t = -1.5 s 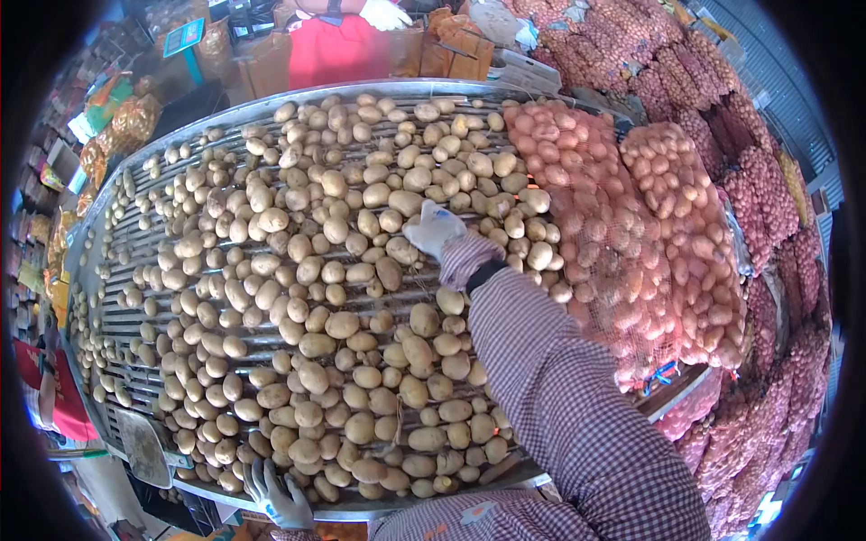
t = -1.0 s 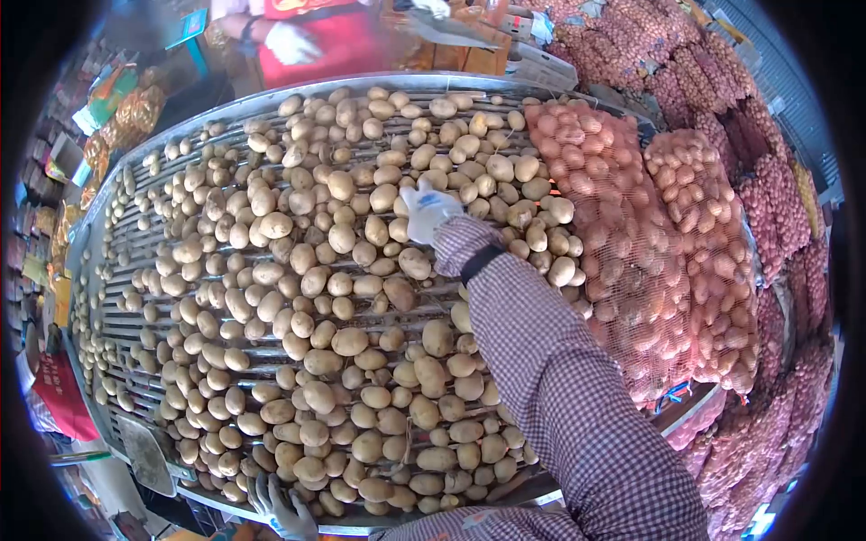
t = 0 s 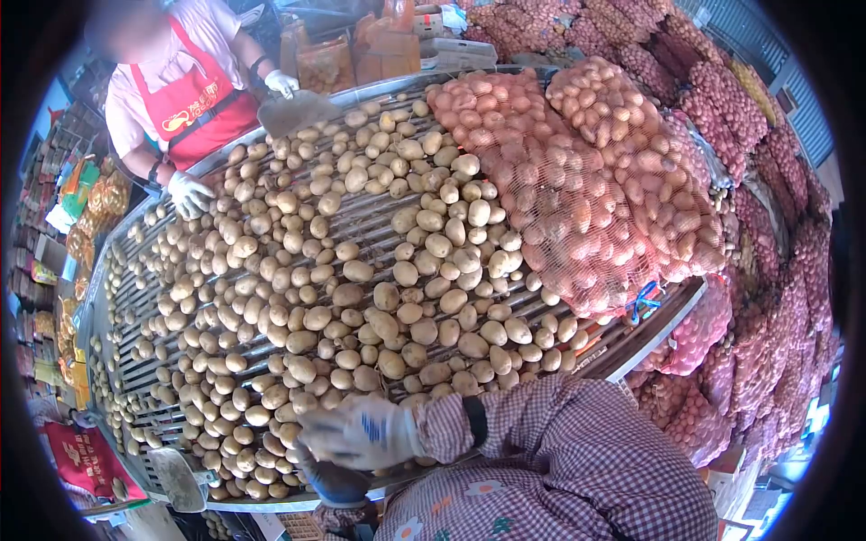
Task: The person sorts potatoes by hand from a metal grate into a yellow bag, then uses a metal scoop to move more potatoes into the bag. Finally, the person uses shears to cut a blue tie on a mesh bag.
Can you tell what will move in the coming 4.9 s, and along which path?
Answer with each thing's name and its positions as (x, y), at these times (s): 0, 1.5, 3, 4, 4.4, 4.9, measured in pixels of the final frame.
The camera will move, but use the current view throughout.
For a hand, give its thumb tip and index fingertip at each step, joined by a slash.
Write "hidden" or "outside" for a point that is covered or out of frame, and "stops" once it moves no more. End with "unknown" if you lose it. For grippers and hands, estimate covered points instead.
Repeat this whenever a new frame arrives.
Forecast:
handful of potatoes: hidden (351, 462) (378, 442) (368, 462) (351, 487) (349, 491)
left hand: (295, 444)/(316, 412) (386, 439)/(357, 421) (367, 434)/(367, 406) (360, 443)/(351, 417) (346, 473)/(336, 448) (345, 484)/(334, 460)
right hand: (338, 459)/(301, 431) (396, 229)/(382, 210) (393, 293)/(379, 265) (370, 380)/(356, 347) (382, 395)/(361, 373) (476, 266)/(466, 253)

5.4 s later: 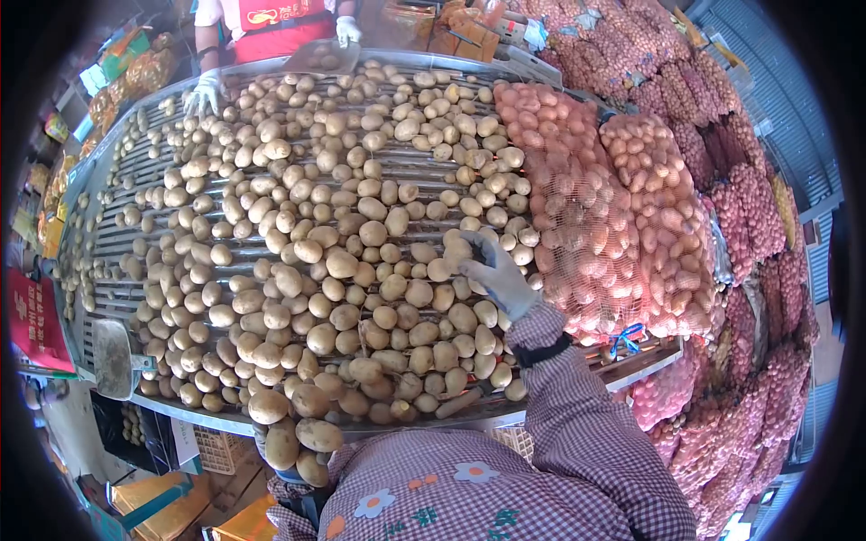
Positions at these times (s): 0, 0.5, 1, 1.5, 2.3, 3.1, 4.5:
handful of potatoes: (295, 429) (239, 486) outside hidden hidden hidden hidden
large oval potato: (457, 250) (290, 396) outside hidden hidden hidden hidden
left hand: (289, 423)/(284, 391) (223, 468)/(233, 464) outside outside (259, 399)/(239, 361) (198, 287)/(202, 249) (164, 288)/(159, 257)
right hand: (456, 266)/(461, 236) (286, 391)/(273, 378) outside (211, 510)/(215, 507) (411, 338)/(421, 306) (400, 330)/(431, 306) (405, 325)/(432, 306)

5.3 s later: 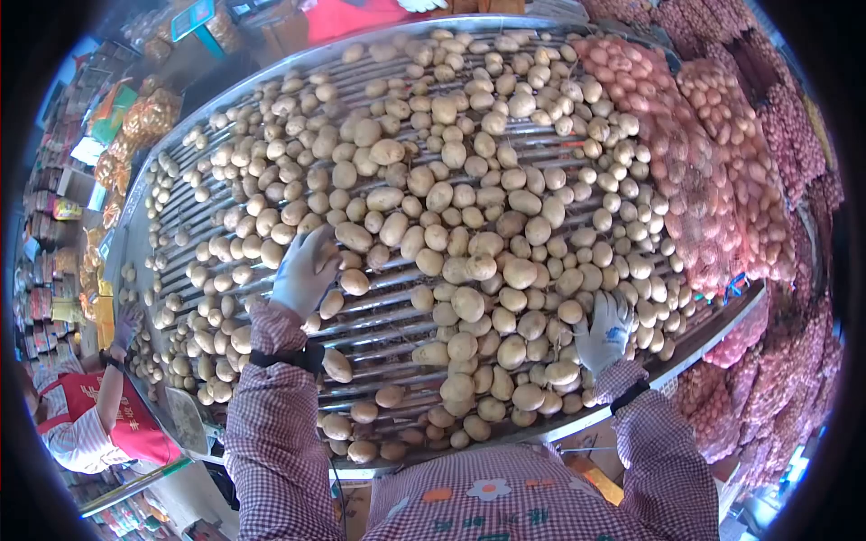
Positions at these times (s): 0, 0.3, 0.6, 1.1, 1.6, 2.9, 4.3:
handful of potatoes: (352, 237) (348, 234) (361, 226) (399, 202) (389, 250) (338, 481) (367, 459)
left hand: (337, 261)/(330, 226) (357, 254)/(351, 231) (358, 244)/(355, 212) (402, 213)/(388, 176) (386, 259)/(381, 222) (333, 487)/(346, 472) (331, 463)/(350, 446)
right hand: (579, 319)/(599, 294) (578, 317)/(599, 293) (578, 318)/(600, 293) (577, 319)/(599, 292) (578, 318)/(598, 293) (386, 350)/(395, 324) (292, 421)/(284, 399)

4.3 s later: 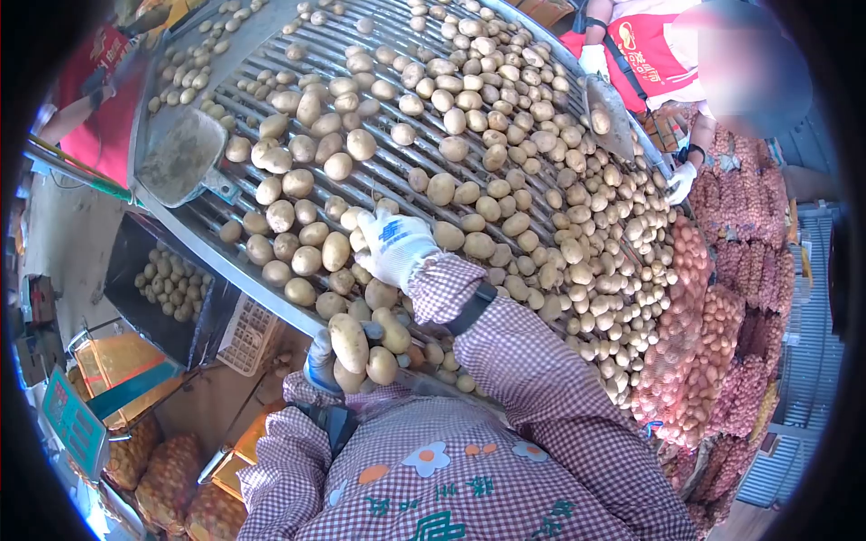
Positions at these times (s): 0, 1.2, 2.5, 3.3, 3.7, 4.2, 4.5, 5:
handful of potatoes: (365, 349) (356, 446) hidden hidden hidden hidden hidden hidden
small handful of potatoes: (365, 238) (434, 332) hidden hidden hidden hidden hidden hidden
left hand: (311, 328)/(354, 325) (312, 441)/(353, 440) (274, 506)/(272, 494) (397, 345)/(388, 322) (499, 378)/(504, 348) (490, 370)/(503, 343) (477, 377)/(489, 340) (459, 336)/(485, 325)
right hand: (359, 253)/(366, 228) (440, 321)/(415, 317) (306, 477)/(308, 472) (578, 387)/(563, 380) (583, 370)/(569, 367) (600, 320)/(588, 310) (571, 284)/(584, 261) (558, 276)/(558, 247)

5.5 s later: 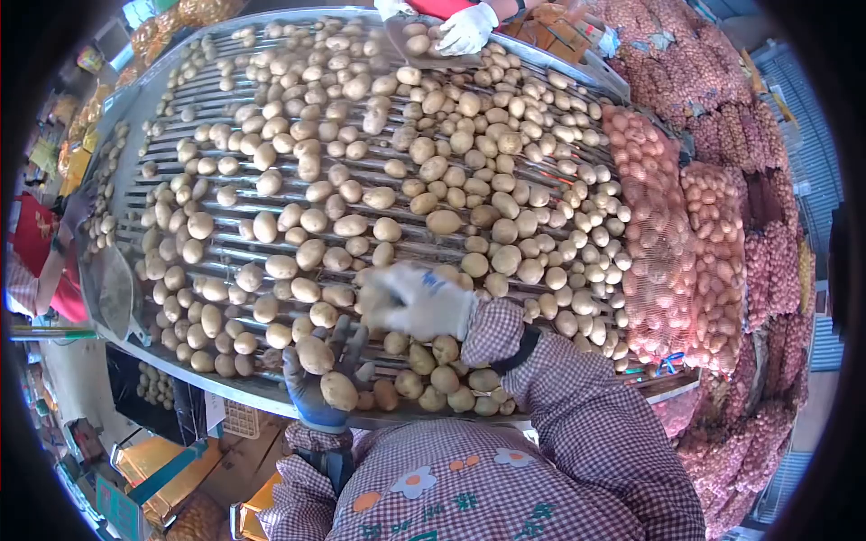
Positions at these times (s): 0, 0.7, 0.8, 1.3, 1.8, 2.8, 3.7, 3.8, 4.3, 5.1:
handful of potatoes: (327, 373) (358, 381) (351, 384) (376, 417) (378, 470) outside hidden hidden hidden hidden
oval potato: hidden hidden (426, 326) (407, 337) (365, 443) hidden hidden hidden hidden hidden
left hand: (280, 352)/(329, 321) (308, 360)/(347, 336) (304, 364)/(341, 347) (322, 399)/(375, 373) (338, 450)/(379, 448) outside (472, 414)/(483, 381) (461, 411)/(464, 382) (335, 353)/(329, 341) (526, 395)/(534, 377)
right hand: (377, 314)/(370, 277) (417, 334)/(411, 299) (430, 341)/(422, 317) (412, 323)/(394, 317) (368, 447)/(345, 423) outside (556, 415)/(557, 397) (571, 403)/(578, 386) (574, 397)/(587, 377) (575, 398)/(587, 378)

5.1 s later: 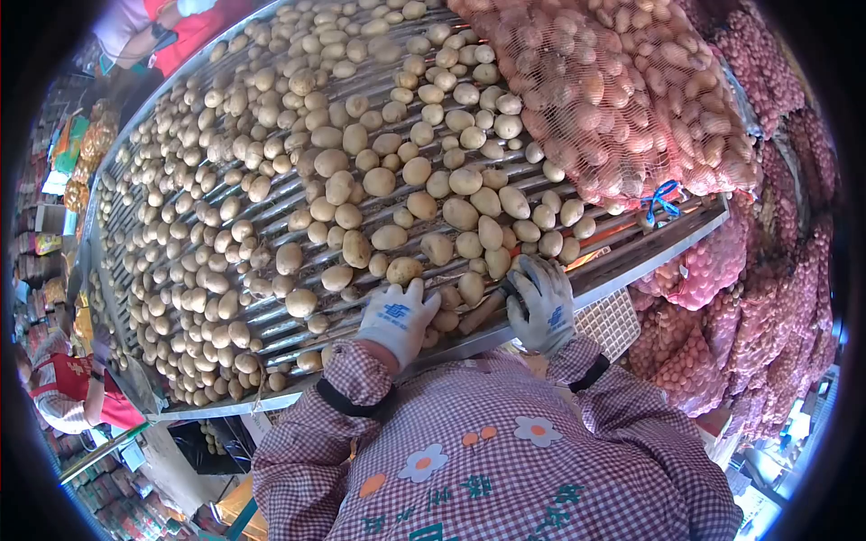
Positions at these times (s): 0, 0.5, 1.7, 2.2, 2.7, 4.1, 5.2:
handful of potatoes: (425, 316) (390, 323) (324, 351) (348, 349) (284, 385) (239, 390) (269, 439)
left hand: (421, 325)/(428, 299) (389, 330)/(385, 299) (280, 328)/(327, 310) (309, 333)/(330, 308) (245, 370)/(277, 344) (214, 393)/(225, 360) (250, 448)/(254, 421)
right hand: (514, 302)/(516, 273) (516, 301)/(517, 273) (447, 232)/(447, 203) (373, 284)/(370, 239) (343, 309)/(331, 278) (227, 376)/(209, 352) (250, 411)/(252, 398)

